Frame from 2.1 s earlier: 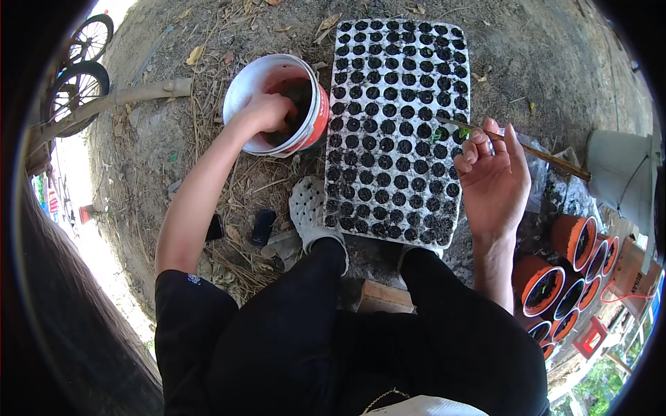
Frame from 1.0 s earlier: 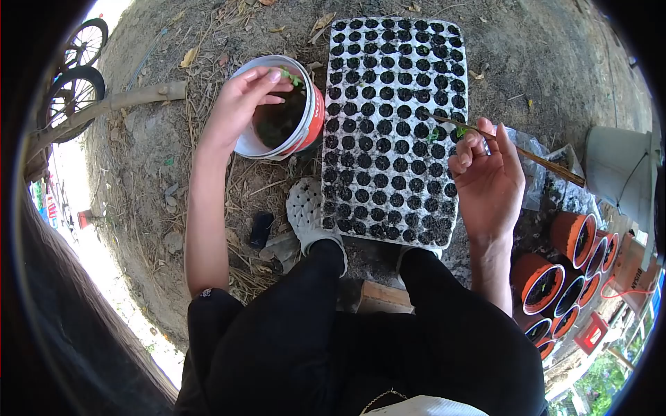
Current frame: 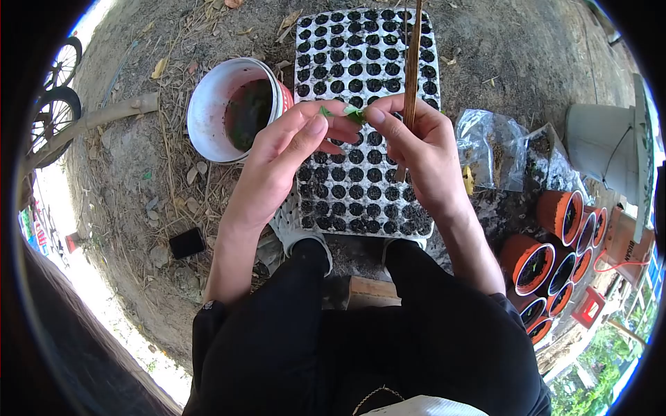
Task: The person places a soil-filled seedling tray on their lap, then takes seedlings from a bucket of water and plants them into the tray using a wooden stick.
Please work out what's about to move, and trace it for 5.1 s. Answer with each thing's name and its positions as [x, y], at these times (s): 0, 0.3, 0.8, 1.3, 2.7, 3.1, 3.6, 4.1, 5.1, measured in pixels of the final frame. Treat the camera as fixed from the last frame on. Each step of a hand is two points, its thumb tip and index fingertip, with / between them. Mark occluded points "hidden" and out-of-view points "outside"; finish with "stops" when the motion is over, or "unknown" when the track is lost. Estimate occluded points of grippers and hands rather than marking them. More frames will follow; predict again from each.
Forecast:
wooden stick: [411, 88] [429, 109] [419, 111] [424, 112] [453, 118] [478, 120] [453, 115] [434, 106] [427, 115]
small green seedling: [355, 114] [386, 109] [382, 121] [391, 124] [408, 133] hidden hidden hidden hidden
small green seedling: [327, 112] [297, 98] [341, 132] [276, 107] [342, 140] stops
left hand: [312, 112]/[345, 110] [311, 108]/[323, 103] [378, 135]/[371, 123] [288, 99]/[297, 99] [384, 160]/[362, 114] [376, 150]/[351, 111] stops
right hand: [374, 115]/[368, 116] [407, 107]/[393, 117] [405, 113]/[388, 131] [413, 117]/[395, 121] [418, 126]/[416, 110] [453, 131]/[460, 122] [440, 142]/[446, 133] [436, 141]/[442, 135] [433, 140]/[441, 135]

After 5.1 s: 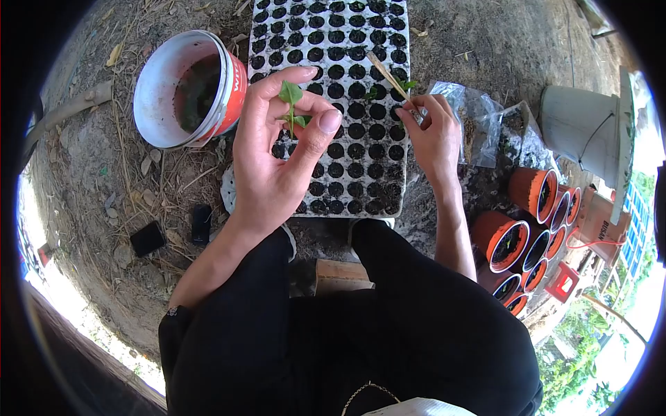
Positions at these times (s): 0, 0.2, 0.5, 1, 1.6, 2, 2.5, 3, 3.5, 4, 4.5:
wooden stick: [395, 85] [394, 88] [394, 88] [389, 95] [419, 87] [419, 93] [415, 99] [412, 107] [417, 107] [423, 107] [404, 102]
small green seedling: [292, 105] [293, 105] [293, 105] [294, 104] [305, 95] [333, 112] [347, 114] [355, 130] [359, 123] [379, 135] [364, 148]
left hand: [335, 121]/[311, 73] [334, 121]/[310, 73] [328, 117]/[311, 75] [329, 118]/[312, 75] [316, 106]/[321, 69] [268, 84]/[333, 67] [303, 98]/[330, 71] [355, 145]/[364, 111] [344, 141]/[358, 81] [349, 147]/[370, 86] [357, 137]/[357, 128]
right hand: [402, 111]/[411, 107] [403, 110]/[411, 107] [406, 108]/[414, 106] [401, 114]/[410, 111] [415, 106]/[416, 105] [383, 125]/[392, 117] [374, 126]/[373, 115] [390, 114]/[373, 117] [382, 120]/[377, 113] [378, 125]/[381, 118] [374, 137]/[369, 135]

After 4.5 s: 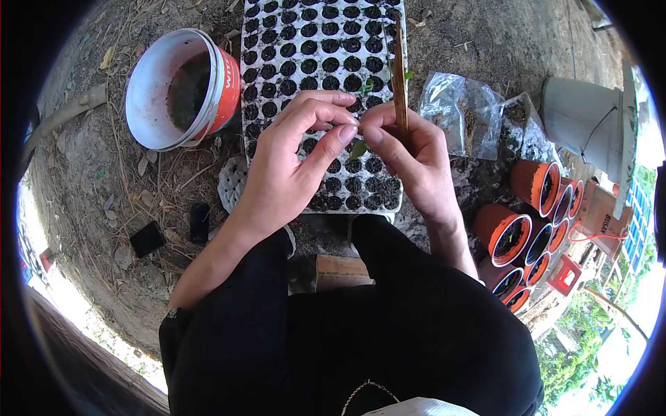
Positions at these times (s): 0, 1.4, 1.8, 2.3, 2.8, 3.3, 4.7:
wooden stick: [401, 94] [405, 96] [389, 96] [374, 101] [365, 104] [371, 101] [382, 91]
small green seedling: [359, 144] hidden [418, 134] [407, 136] [402, 134] [399, 128] [383, 123]
left hand: [351, 132]/[351, 123] [329, 108]/[344, 107] [328, 110]/[344, 108] [331, 111]/[344, 108] [333, 113]/[348, 113] [326, 111]/[346, 108] [212, 89]/[216, 73]
right hand: [369, 132]/[365, 129] [412, 130]/[415, 128] [407, 129]/[413, 127] [401, 131]/[407, 125] [396, 130]/[403, 124] [383, 132]/[403, 119] [378, 134]/[403, 121]

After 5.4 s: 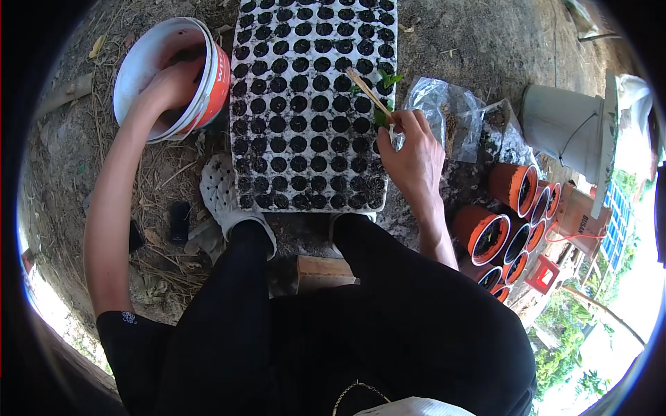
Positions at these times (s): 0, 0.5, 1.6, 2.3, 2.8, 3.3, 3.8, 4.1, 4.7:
wooden stick: [371, 96] [365, 98] outside [159, 31] [157, 58] [157, 78] [171, 65] [220, 47] outside
small green seedling: hidden hidden hidden hidden hidden [126, 92] [131, 93] [155, 64] [217, 36]
left hand: [204, 84]/[207, 64] [203, 86]/[206, 64] [190, 72]/[205, 52] [174, 85]/[178, 75] [163, 82]/[160, 78] [114, 102]/[111, 100] [118, 102]/[123, 97] [139, 74]/[146, 65] [200, 44]/[205, 32]
right hand: [385, 128]/[395, 122] [385, 129]/[393, 125] outside [176, 23]/[199, 8] [184, 53]/[180, 36] [178, 63]/[179, 49] [216, 29]/[198, 21] [282, 31]/[277, 22] [225, 46]/[247, 58]

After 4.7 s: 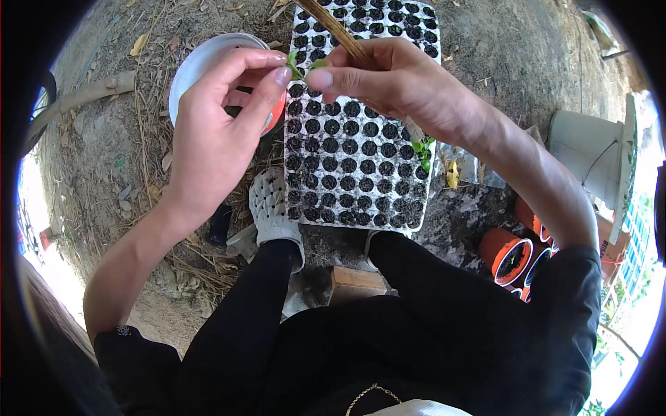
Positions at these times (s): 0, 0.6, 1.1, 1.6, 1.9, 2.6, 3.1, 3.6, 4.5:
wooden stick: [338, 33] [387, 43] [386, 35] [389, 39] [390, 39] [398, 48] [441, 82] [418, 160] [396, 173]
small green seedling: [299, 69] [330, 58] [350, 71] [349, 67] [371, 84] [383, 95] [423, 106] [448, 176] [431, 179]
left hand: [285, 75]/[285, 62] [302, 78]/[307, 61] [335, 91]/[338, 69] [331, 85]/[329, 58] [342, 98]/[339, 53] [352, 105]/[357, 52] [355, 125]/[359, 90] [332, 169]/[336, 155] [332, 146]/[336, 134]
right hand: [312, 83]/[322, 91] [343, 78]/[334, 71] [348, 92]/[337, 76] [356, 117]/[345, 54] [361, 120]/[343, 66] [370, 127]/[352, 85] [416, 117]/[415, 104] [435, 177]/[440, 169] [426, 178]/[430, 175]

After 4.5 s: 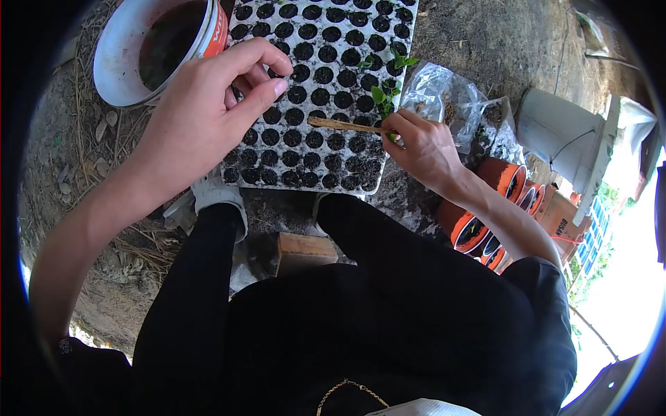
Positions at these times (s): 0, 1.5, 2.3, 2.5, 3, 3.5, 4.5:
wooden stick: [352, 127] [387, 90] [405, 64] [424, 66] [429, 68] [428, 69] [419, 68]
small green seedling: [393, 136] [366, 125] [369, 98] [367, 91] [371, 92] [370, 100] [370, 103]
left hand: [272, 87]/[279, 73] [294, 111]/[297, 98] [362, 101]/[360, 93] [362, 97]/[359, 90] [371, 103]/[373, 97] [373, 107]/[381, 86] [368, 113]/[387, 80]
right hand: [387, 135]/[392, 131] [385, 128]/[390, 125] [406, 93]/[404, 91] [423, 89]/[422, 86] [430, 95]/[428, 89] [428, 95]/[427, 87] [419, 96]/[420, 87]

